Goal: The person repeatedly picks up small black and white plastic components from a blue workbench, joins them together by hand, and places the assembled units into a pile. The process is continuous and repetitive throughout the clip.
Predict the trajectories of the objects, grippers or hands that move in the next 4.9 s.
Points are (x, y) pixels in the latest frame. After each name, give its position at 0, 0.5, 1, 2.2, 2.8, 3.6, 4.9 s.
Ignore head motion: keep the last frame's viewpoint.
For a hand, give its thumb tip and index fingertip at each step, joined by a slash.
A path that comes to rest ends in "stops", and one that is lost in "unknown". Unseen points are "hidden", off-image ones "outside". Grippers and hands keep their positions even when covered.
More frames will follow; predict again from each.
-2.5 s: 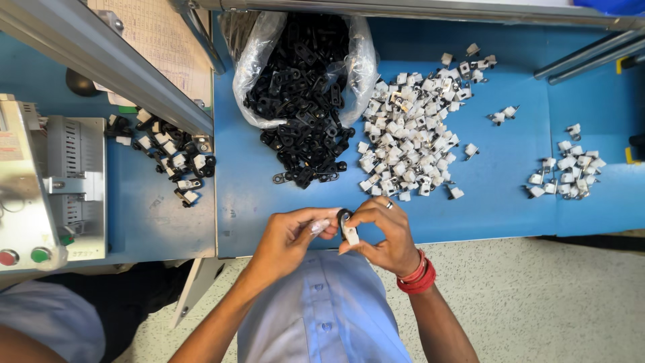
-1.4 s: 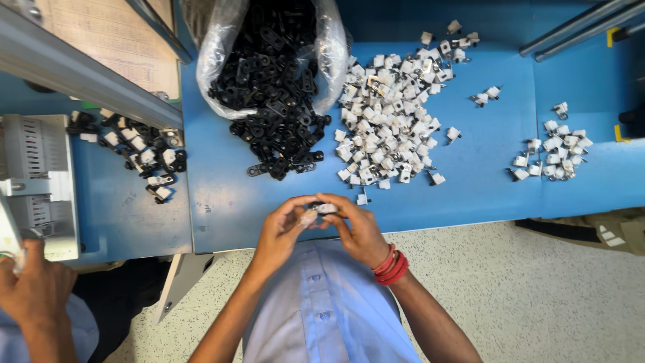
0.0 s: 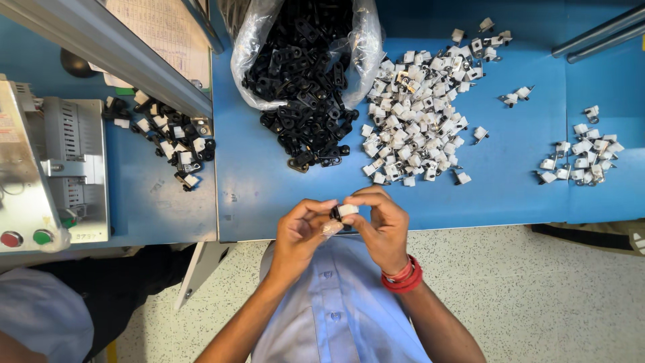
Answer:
black oblong plastic part: (337, 214) (363, 252) (356, 218) (329, 231) (345, 224) (245, 172) (220, 177)
white block with metal clip: (348, 211) (360, 239) (363, 226) (346, 249) (350, 245) (255, 165) (209, 174)
black oblong plastic part: (298, 165) (298, 165) (298, 165) (298, 165) (298, 165) (298, 165) (355, 195)
white block with metal clip: hidden hidden hidden hidden hidden (381, 179) (374, 193)
left hand: (332, 226)/(333, 204) (343, 243)/(339, 232) (347, 229)/(354, 218) (326, 235)/(323, 230) (329, 232)/(337, 220) (254, 185)/(247, 166) (338, 195)/(337, 174)
right hand: (345, 216)/(350, 201) (368, 242)/(360, 229) (361, 239)/(375, 219) (339, 262)/(344, 238) (338, 256)/(352, 233) (375, 204)/(390, 172) (371, 201)/(375, 185)

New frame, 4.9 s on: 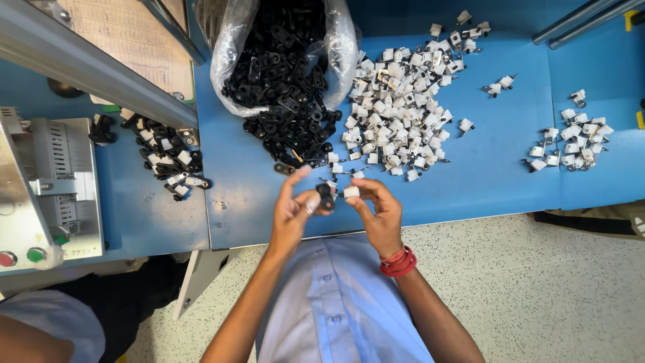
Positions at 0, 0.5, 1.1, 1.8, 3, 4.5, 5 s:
black oblong plastic part: (326, 197) (320, 215) (301, 245) (334, 221) (253, 241) (372, 222) (286, 227)
white block with metal clip: (351, 193) (340, 205) (313, 233) (341, 216) (271, 246) (381, 238) (293, 217)
left hand: (315, 197)/(313, 176) (315, 215)/(317, 198) (294, 237)/(303, 226) (328, 231)/(324, 231) (254, 244)/(264, 238) (368, 238)/(361, 215) (283, 237)/(276, 217)
right hand: (349, 201)/(352, 185) (336, 211)/(339, 195) (315, 237)/(310, 223) (342, 226)/(337, 206) (252, 250)/(264, 239) (376, 262)/(382, 226) (348, 221)/(338, 200)

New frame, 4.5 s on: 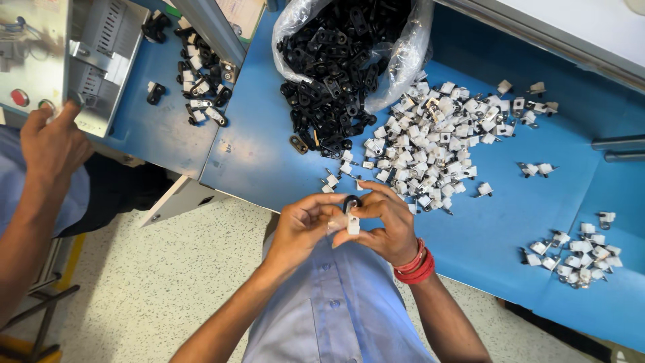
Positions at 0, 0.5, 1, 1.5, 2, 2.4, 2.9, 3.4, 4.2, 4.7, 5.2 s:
black oblong plastic part: (352, 206) (274, 174) (200, 101) stops
white block with metal clip: (353, 226) (285, 169) (190, 100) stops
black oblong plastic part: (299, 144) (299, 144) (299, 144) (309, 183) (321, 195) (295, 223) (288, 187) (314, 201) (321, 205) (299, 204) (315, 204)
white block with metal clip: (360, 185) (362, 184) (364, 183) (327, 186) (331, 187) (312, 221) (297, 198) (321, 210) (336, 217) (300, 218) (310, 222)
left hand: (340, 220)/(345, 197) (266, 181)/(269, 159) (271, 151)/(274, 135) (298, 173)/(309, 170) (309, 192)/(315, 174) (292, 204)/(299, 208) (269, 187)/(281, 169) (280, 198)/(294, 191) (302, 196)/(313, 199) (290, 198)/(296, 198) (301, 206)/(313, 199)
right hand: (335, 244)/(358, 213) (331, 198)/(332, 172) (353, 181)/(355, 170) (317, 187)/(324, 173) (326, 190)/(327, 173) (306, 215)/(296, 202) (279, 197)/(290, 178) (294, 207)/(318, 205) (316, 207)/(336, 205) (280, 231)/(295, 213) (279, 235)/(308, 217)

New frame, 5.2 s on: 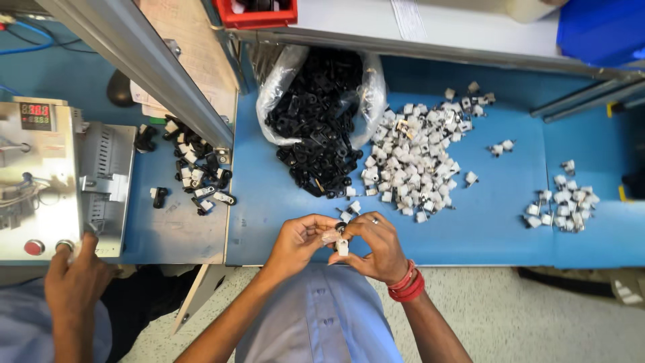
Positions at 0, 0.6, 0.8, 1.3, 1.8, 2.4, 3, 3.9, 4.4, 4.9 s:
black oblong plastic part: (341, 229) (369, 215) (350, 220) (196, 200) hidden hidden hidden hidden hidden hidden
white block with metal clip: (342, 247) (374, 231) (363, 222) (205, 198) hidden hidden hidden hidden hidden hidden
black oblong plastic part: hidden hidden hidden hidden (288, 197) (329, 238) (339, 251) (353, 222) (360, 229) (339, 221)
white block with metal clip: (341, 220) (341, 220) (341, 220) (341, 220) (355, 233) (353, 210) (348, 247) (355, 236) (369, 238) (356, 237)
left hand: (332, 234)/(338, 225) (350, 230)/(353, 214) (350, 237)/(345, 208) (202, 198)/(184, 183) (292, 198)/(290, 187) (327, 243)/(322, 224) (326, 252)/(331, 235) (339, 235)/(345, 219) (347, 241)/(356, 235) (330, 227)/(334, 221)
right hand: (329, 260)/(347, 236) (364, 239)/(380, 221) (361, 230)/(360, 213) (343, 239)/(347, 225) (350, 238)/(346, 230) (342, 215)/(337, 199) (354, 249)/(351, 234) (354, 241)/(366, 217) (359, 238)/(376, 217) (343, 230)/(359, 224)

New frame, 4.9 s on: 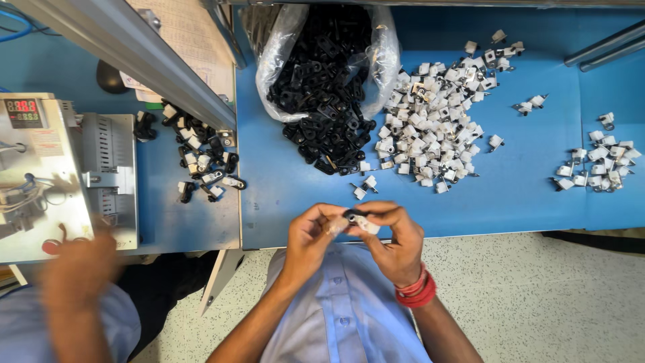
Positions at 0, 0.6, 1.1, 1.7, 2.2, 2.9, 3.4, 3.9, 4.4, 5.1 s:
black oblong plastic part: (352, 216) (374, 229) (381, 229) (366, 214) (341, 214) hidden hidden hidden hidden hidden
white block with metal clip: (369, 226) (381, 248) (389, 250) (373, 230) (355, 222) hidden hidden hidden hidden hidden
black oblong plastic part: hidden hidden hidden hidden hidden hidden (320, 182) (334, 217) (349, 256) (370, 221)
white block with metal clip: (370, 182) (370, 182) (370, 182) (370, 182) (370, 182) (362, 187) (366, 203) (343, 213) (365, 254) (370, 233)
left hand: (342, 222)/(345, 215) (352, 225)/(362, 228) (374, 237)/(373, 229) (343, 224)/(349, 203) (326, 206)/(340, 205) (266, 178)/(260, 162) (321, 187)/(317, 179) (330, 228)/(327, 198) (344, 233)/(359, 251) (364, 233)/(363, 212)
right hand: (356, 227)/(373, 220) (368, 263)/(381, 238) (382, 264)/(391, 237) (358, 247)/(372, 217) (347, 236)/(354, 209) (364, 193)/(363, 183) (366, 208)/(372, 195) (344, 219)/(344, 203) (377, 255)/(371, 251) (374, 246)/(378, 221)

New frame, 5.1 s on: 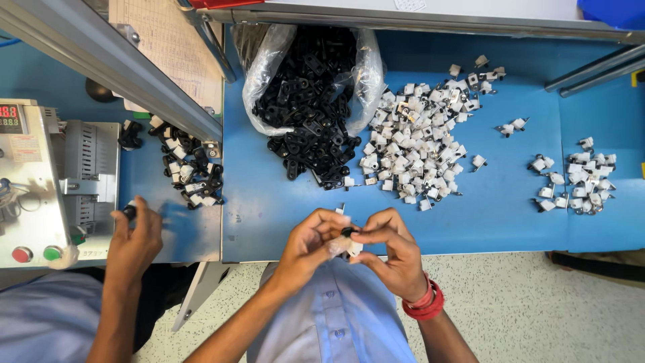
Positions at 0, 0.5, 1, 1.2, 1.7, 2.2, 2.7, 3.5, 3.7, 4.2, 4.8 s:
black oblong plastic part: (349, 234) (348, 241) (342, 229) (337, 231) (335, 226) (335, 220) (326, 220) hidden hidden hidden hidden
white block with metal clip: (352, 247) (359, 238) (362, 233) (343, 249) (341, 246) (335, 238) (338, 221) hidden hidden hidden hidden
black oblong plastic part: hidden hidden hidden hidden hidden hidden (281, 168) (281, 168) (280, 186) (310, 232) (325, 231)
white block with metal clip: (340, 212) (340, 212) (340, 212) (340, 212) (340, 212) (340, 212) (333, 218) (324, 226) (318, 222) (313, 226) (330, 230)
left hand: (342, 246)/(343, 225) (323, 244)/(335, 237) (326, 238)/(333, 232) (331, 232)/(333, 228) (326, 228)/(330, 225) (322, 232)/(328, 215) (319, 230)/(322, 211) (278, 180)/(259, 164) (283, 194)/(269, 173) (299, 235)/(302, 218) (306, 243)/(308, 235)
right hand: (352, 259)/(356, 235) (353, 244)/(368, 231) (358, 231)/(371, 224) (337, 266)/(350, 241) (329, 257)/(344, 235) (324, 251)/(340, 229) (338, 227)/(332, 212) (321, 232)/(324, 218) (314, 228)/(320, 219) (312, 232)/(311, 219) (334, 231)/(332, 220)

